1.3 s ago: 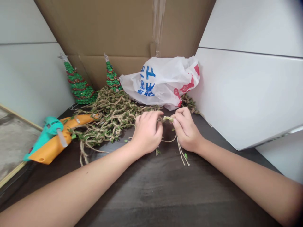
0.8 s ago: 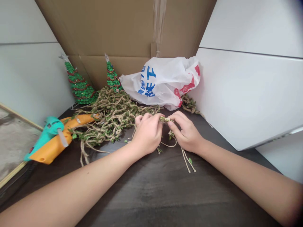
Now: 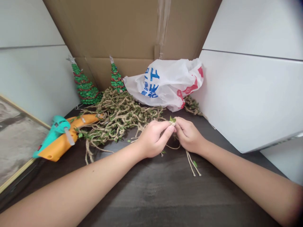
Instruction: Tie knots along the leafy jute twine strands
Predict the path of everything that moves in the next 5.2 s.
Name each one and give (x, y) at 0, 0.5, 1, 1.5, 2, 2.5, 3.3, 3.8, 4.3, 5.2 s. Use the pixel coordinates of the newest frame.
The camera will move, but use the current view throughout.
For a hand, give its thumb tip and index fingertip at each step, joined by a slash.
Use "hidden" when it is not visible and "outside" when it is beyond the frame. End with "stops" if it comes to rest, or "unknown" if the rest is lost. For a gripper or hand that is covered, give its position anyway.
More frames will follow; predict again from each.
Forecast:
left hand: (175, 127)/(174, 135) (171, 125)/(171, 132) (170, 123)/(164, 134) (172, 126)/(168, 128) (170, 126)/(174, 122) (167, 124)/(173, 121) (168, 125)/(170, 122) (162, 121)/(167, 119) (173, 128)/(170, 134) (174, 127)/(175, 126)
right hand: (172, 123)/(176, 131) (172, 123)/(170, 126) (170, 124)/(165, 124) (171, 126)/(171, 131) (169, 129)/(171, 135) (171, 129)/(174, 135) (170, 127)/(167, 127) (169, 125)/(167, 127) (174, 120)/(171, 124) (172, 121)/(171, 127)

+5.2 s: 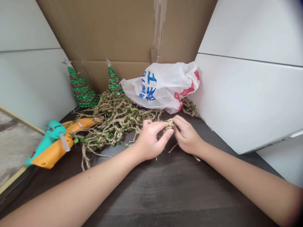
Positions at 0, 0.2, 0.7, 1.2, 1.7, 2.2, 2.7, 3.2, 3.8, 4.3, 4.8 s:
left hand: (172, 130)/(173, 129) (170, 128)/(173, 125) (167, 126)/(170, 126) (168, 127)/(163, 135) (173, 131)/(169, 136) (171, 130)/(167, 140) (171, 133)/(165, 139) (167, 129)/(160, 136) (163, 125)/(167, 122) (171, 130)/(169, 136) (169, 127)/(170, 128)
right hand: (170, 124)/(169, 130) (167, 128)/(165, 131) (168, 128)/(164, 130) (168, 131)/(169, 136) (170, 126)/(170, 130) (168, 129)/(172, 135) (168, 136)/(173, 139) (169, 131)/(180, 136) (170, 129)/(169, 130) (170, 127)/(163, 125) (165, 133)/(160, 129)

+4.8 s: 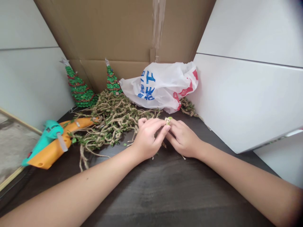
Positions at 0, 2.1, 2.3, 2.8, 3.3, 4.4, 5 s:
leafy jute twine strands: (168, 121) (169, 126) (164, 125) (170, 127) (163, 128) (166, 127) (163, 124)
left hand: (167, 127)/(169, 127) (163, 125)/(158, 134) (163, 125)/(158, 134) (164, 125)/(159, 135) (161, 125)/(157, 134) (159, 126)/(158, 132) (159, 124)/(159, 130)

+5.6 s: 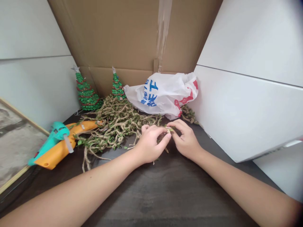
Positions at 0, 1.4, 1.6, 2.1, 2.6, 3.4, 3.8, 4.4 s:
leafy jute twine strands: (169, 131) (160, 128) (166, 129) (167, 127) (168, 125) (168, 127) (166, 133) (166, 135)
left hand: (170, 134)/(170, 138) (165, 138)/(163, 140) (164, 133)/(162, 133) (164, 131)/(162, 136) (166, 131)/(169, 129) (167, 131)/(171, 130) (164, 131)/(161, 140) (163, 128)/(162, 132)
right hand: (170, 129)/(167, 128) (157, 152)/(143, 146) (174, 136)/(168, 124) (171, 129)/(168, 130) (167, 130)/(164, 129) (167, 130)/(163, 128) (165, 134)/(162, 137) (164, 136)/(165, 141)

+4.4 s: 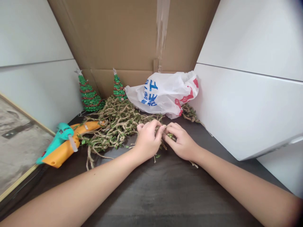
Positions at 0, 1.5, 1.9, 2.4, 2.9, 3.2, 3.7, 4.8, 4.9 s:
leafy jute twine strands: (166, 134) (165, 126) (166, 127) (165, 134) (166, 134) (161, 128) (163, 129) (168, 126) (168, 125)
left hand: (163, 127)/(162, 131) (166, 132)/(165, 139) (166, 130)/(166, 135) (162, 127)/(160, 135) (162, 135)/(171, 126) (156, 129)/(162, 128) (160, 129)/(163, 130) (168, 132)/(170, 132) (167, 131)/(170, 130)
right hand: (164, 135)/(165, 140) (170, 127)/(167, 126) (167, 130)/(166, 135) (163, 138)/(165, 143) (167, 132)/(164, 135) (165, 131)/(165, 134) (168, 130)/(166, 132) (168, 130)/(166, 133) (167, 131)/(164, 134)

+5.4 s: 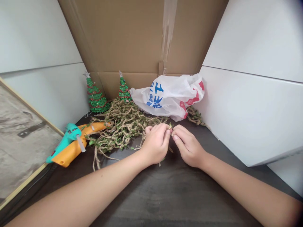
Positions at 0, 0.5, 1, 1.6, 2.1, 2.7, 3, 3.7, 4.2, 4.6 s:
left hand: (169, 130)/(171, 135) (166, 128)/(167, 132) (165, 128)/(168, 127) (176, 137)/(172, 143) (173, 131)/(173, 141) (171, 131)/(170, 139) (171, 132)/(168, 141) (166, 128)/(165, 134) (174, 134)/(173, 138) (173, 132)/(175, 133)
right hand: (173, 135)/(175, 142) (175, 134)/(189, 143) (176, 133)/(177, 128) (179, 127)/(176, 127) (171, 135)/(170, 139) (170, 138)/(169, 143) (175, 138)/(177, 146) (177, 130)/(174, 125) (177, 128)/(173, 128) (169, 135)/(166, 138)

